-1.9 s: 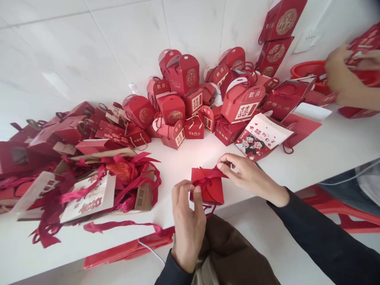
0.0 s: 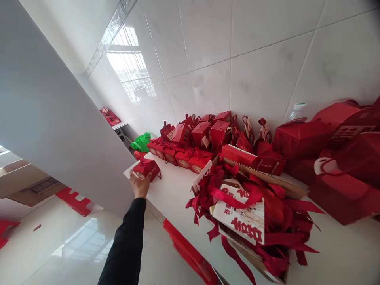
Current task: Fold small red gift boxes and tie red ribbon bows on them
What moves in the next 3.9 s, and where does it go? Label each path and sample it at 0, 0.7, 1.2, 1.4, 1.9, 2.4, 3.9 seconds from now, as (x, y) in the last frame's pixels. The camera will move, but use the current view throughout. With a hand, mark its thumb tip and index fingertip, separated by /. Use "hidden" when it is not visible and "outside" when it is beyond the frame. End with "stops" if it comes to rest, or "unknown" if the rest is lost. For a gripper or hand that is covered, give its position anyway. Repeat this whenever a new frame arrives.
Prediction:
small red gift box with ribbon bow: (147, 170) hidden hidden hidden (149, 157) stops

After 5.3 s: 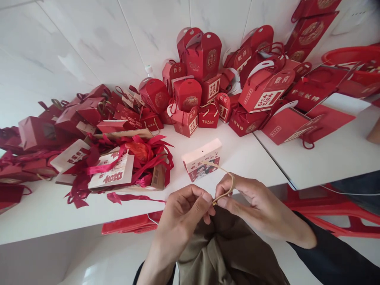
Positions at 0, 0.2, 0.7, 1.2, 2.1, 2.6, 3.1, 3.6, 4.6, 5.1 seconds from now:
gold strap handle: (228, 184) (230, 185) (232, 219) (235, 186) (220, 176) (212, 172) (207, 188) (218, 198) (240, 184) (248, 160)
left hand: (212, 193)/(211, 206) (213, 193)/(212, 206) (219, 198)/(216, 213) (213, 197)/(215, 208) (211, 203)/(215, 200) (213, 200)/(217, 204) (216, 201)/(219, 198) (214, 205)/(219, 207) (209, 197)/(211, 195) (208, 174)/(195, 155)
right hand: (218, 198)/(220, 203) (220, 202)/(220, 202) (225, 208)/(221, 214) (223, 203)/(222, 203) (218, 203)/(216, 205) (217, 202)/(219, 208) (223, 199)/(226, 213) (219, 202)/(235, 219) (219, 200)/(221, 203) (227, 168)/(227, 171)

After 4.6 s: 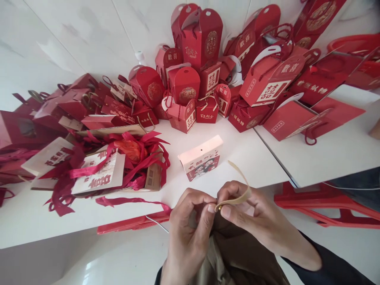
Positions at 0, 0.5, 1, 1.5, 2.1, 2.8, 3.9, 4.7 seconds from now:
gift box with cartoon couple print: (201, 158) (204, 161) (211, 174) (210, 175) (213, 179) (215, 178) (211, 178) (210, 181)
gold strap handle: (244, 188) (253, 161) (255, 153) (243, 159) (231, 159) (205, 156) (228, 175) (235, 182)
left hand: (208, 202)/(211, 200) (207, 176)/(193, 155) (196, 164)/(187, 157) (203, 170)/(196, 165) (206, 171)/(210, 170) (209, 175)/(212, 173) (220, 188)/(221, 187) (223, 193)/(224, 188)
right hand: (220, 207)/(222, 209) (229, 170)/(228, 173) (234, 166)/(231, 167) (228, 172)/(224, 170) (225, 169)/(218, 170) (222, 166)/(220, 166) (224, 167)/(223, 167) (224, 176)/(223, 178)

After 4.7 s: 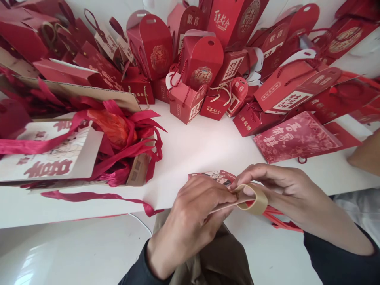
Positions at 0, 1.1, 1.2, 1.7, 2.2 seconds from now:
gift box with cartoon couple print: (218, 190) (223, 190) (224, 190) (226, 192) (227, 191)
gold strap handle: (254, 199) (257, 203) (257, 204) (257, 216) (257, 215)
right hand: (240, 188)/(236, 189) (246, 190)/(242, 190) (246, 193)/(242, 190) (250, 210)/(245, 203) (248, 208)/(244, 199)

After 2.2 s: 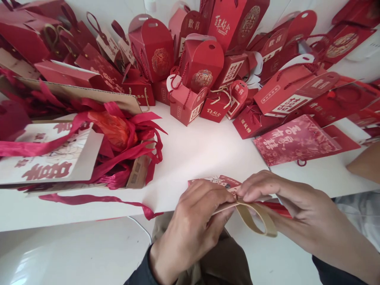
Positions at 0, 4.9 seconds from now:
gift box with cartoon couple print: (229, 194) outside
left hand: (234, 210)/(239, 204) outside

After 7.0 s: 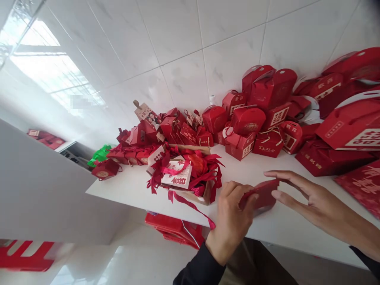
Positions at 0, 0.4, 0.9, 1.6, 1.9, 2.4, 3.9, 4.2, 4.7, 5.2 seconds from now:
plain red flat-topped gift box: (261, 196) (247, 201) (247, 198) (248, 201) (247, 199) (254, 196) (246, 202) (251, 197) (242, 179) (241, 177)
white gift box with red characters: (177, 173) (177, 175) (188, 165) (194, 159) (192, 157) (191, 129) (216, 148) stops
dark red strap handle: hidden hidden hidden hidden hidden hidden hidden (188, 154) (293, 183) (299, 232)
left hand: (256, 195)/(259, 192) (250, 200)/(247, 213) (249, 206)/(235, 213) (250, 202)/(253, 201) (251, 199)/(253, 199) (250, 198)/(253, 194) (246, 195)/(252, 201) (247, 193)/(250, 191) (242, 184)/(221, 170) (285, 235)/(284, 238)
right hand: (273, 187)/(264, 176) (187, 172)/(185, 163) (185, 174)/(180, 158) (183, 166)/(185, 149) (182, 166)/(185, 149) (182, 134)/(184, 124) (188, 162)/(187, 164) (194, 150)/(194, 152) (292, 188)/(288, 185) (291, 232)/(299, 244)

